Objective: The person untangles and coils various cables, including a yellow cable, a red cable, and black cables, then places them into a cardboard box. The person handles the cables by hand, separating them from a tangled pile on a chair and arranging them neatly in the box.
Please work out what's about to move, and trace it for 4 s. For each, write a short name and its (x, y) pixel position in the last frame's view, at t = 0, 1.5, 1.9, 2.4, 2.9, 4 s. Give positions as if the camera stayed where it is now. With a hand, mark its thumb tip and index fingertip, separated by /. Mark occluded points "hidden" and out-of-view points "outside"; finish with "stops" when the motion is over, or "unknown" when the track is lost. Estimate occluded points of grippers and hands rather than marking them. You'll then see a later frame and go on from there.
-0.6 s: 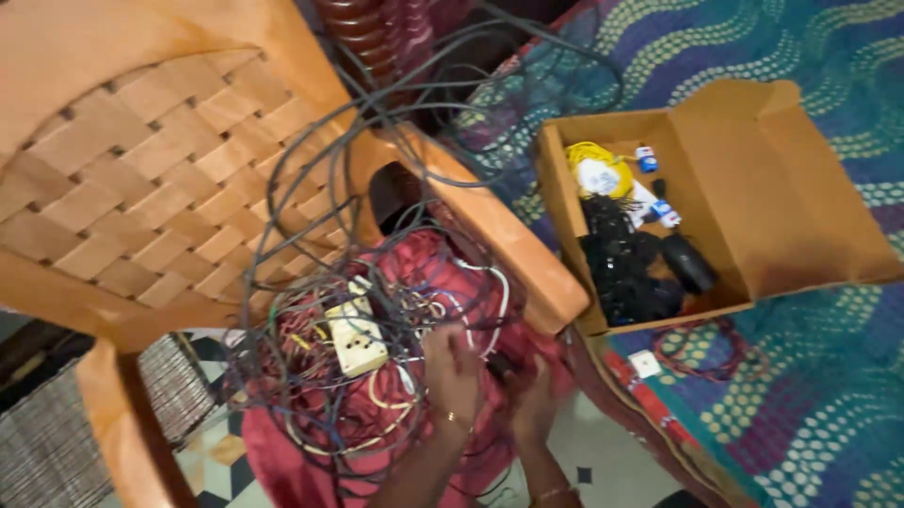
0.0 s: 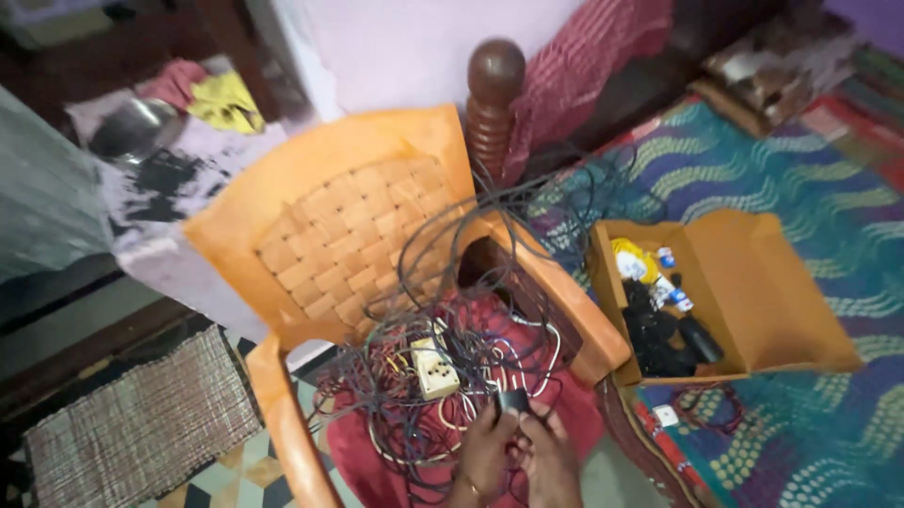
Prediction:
black charger with cable: (511, 404) (389, 326) (451, 433) (409, 313) (352, 326) (421, 340)
left hand: (507, 415)/(516, 408) (397, 346)/(401, 317) (430, 447)/(450, 393) (392, 336)/(405, 328) (370, 326)/(374, 327) (386, 341)/(408, 330)
right hand: (529, 419)/(529, 407) (405, 446)/(419, 426) (474, 424)/(483, 403) (451, 419)/(441, 396) (377, 501)/(403, 473) (459, 366)/(451, 346)

